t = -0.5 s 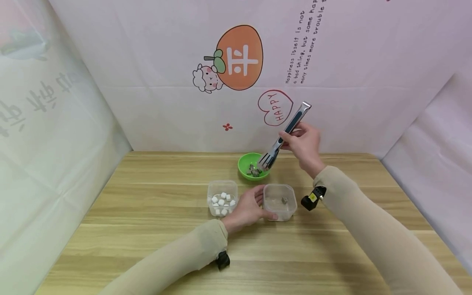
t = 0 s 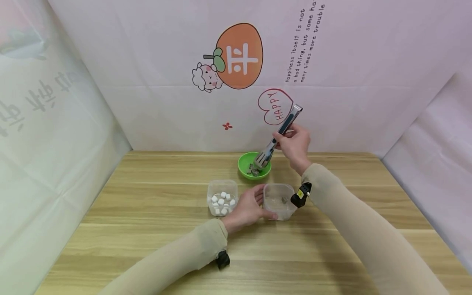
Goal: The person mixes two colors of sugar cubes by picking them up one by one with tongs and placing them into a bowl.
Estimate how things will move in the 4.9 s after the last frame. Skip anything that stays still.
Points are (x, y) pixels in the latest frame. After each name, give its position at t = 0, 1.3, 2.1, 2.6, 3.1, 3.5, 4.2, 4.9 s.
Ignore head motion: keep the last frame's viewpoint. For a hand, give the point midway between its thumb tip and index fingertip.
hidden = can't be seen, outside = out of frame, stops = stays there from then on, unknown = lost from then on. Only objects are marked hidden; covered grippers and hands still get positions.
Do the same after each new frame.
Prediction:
metal tongs with dark teal grips: (277, 139) (299, 150) (291, 170) (288, 174) (288, 170) (292, 172) (295, 170) (302, 147)
brown sugar cube: (284, 200) (284, 200) hidden hidden hidden hidden (281, 202) (276, 180)
right hand: (282, 130) (302, 145) (293, 169) (288, 174) (288, 170) (293, 169) (296, 168) (304, 143)

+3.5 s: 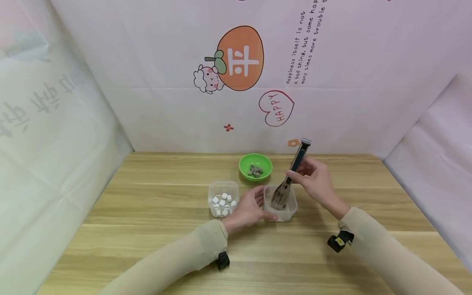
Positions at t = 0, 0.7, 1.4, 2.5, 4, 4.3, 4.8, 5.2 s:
metal tongs with dark teal grips: (292, 173) (295, 171) (303, 148) (279, 143) (300, 162) (291, 171) (288, 175) (286, 175)
brown sugar cube: hidden (281, 204) (277, 181) (255, 171) hidden hidden hidden hidden
right hand: (293, 170) (297, 169) (304, 144) (283, 136) (300, 159) (293, 170) (289, 176) (287, 173)

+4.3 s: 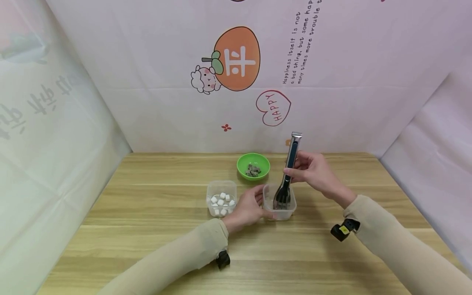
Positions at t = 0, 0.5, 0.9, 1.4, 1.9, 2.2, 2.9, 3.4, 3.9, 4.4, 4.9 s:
metal tongs with dark teal grips: (288, 170) (285, 174) (283, 174) (288, 172) (289, 172) (292, 169) (298, 152) (288, 138) (276, 139) (276, 140) (296, 140)
brown sugar cube: hidden hidden hidden hidden hidden (278, 203) (276, 185) (265, 169) (252, 171) hidden hidden
right hand: (290, 169) (286, 175) (284, 172) (289, 170) (290, 169) (293, 164) (299, 146) (290, 132) (281, 131) (280, 132) (298, 134)

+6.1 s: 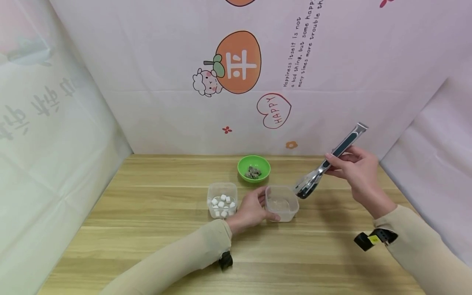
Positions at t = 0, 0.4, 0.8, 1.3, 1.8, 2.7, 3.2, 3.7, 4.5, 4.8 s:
metal tongs with dark teal grips: (332, 161) (337, 169) (341, 184) (339, 200) (335, 210) (331, 220) (329, 221) (325, 218) (314, 211) (310, 206)
clear plastic container for brown sugar cubes: (282, 204) (282, 203) (283, 202) (285, 202) (288, 202) stops
left hand: (279, 202) (279, 202) (281, 201) (282, 200) (286, 201) (288, 200) (286, 186) (262, 166) (219, 182) (215, 193)
right hand: (334, 155) (339, 163) (342, 178) (342, 193) (338, 202) (335, 214) (333, 214) (328, 210) (316, 202) (313, 198)

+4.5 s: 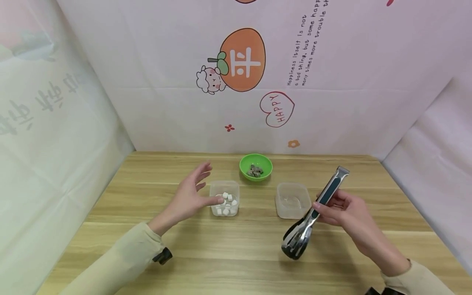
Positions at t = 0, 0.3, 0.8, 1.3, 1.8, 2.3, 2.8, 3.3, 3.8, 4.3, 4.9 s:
metal tongs with dark teal grips: (317, 211) (313, 206) (298, 184) (273, 166) (251, 160) (238, 164) (237, 167) (236, 168) (236, 167) (238, 164) (247, 157)
left hand: (222, 181) (218, 191) (222, 197) stops
right hand: (319, 202) (316, 197) (302, 177) (277, 161) (255, 156) (239, 162) (238, 166) (237, 166) (237, 165) (241, 162) (250, 154)

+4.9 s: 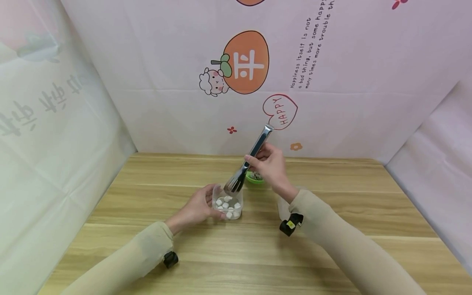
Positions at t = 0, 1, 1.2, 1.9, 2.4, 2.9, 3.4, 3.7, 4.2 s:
metal tongs with dark teal grips: (249, 160) (282, 144) (280, 145) (282, 143) (267, 150) (249, 158) (241, 165) (240, 167) (238, 170)
white sugar cube: (228, 188) (256, 171) (256, 173) (255, 175) (255, 175) (255, 175) hidden hidden hidden
right hand: (253, 156) (286, 136) (285, 137) (285, 136) (271, 144) (252, 154) (243, 163) (242, 165) (239, 167)

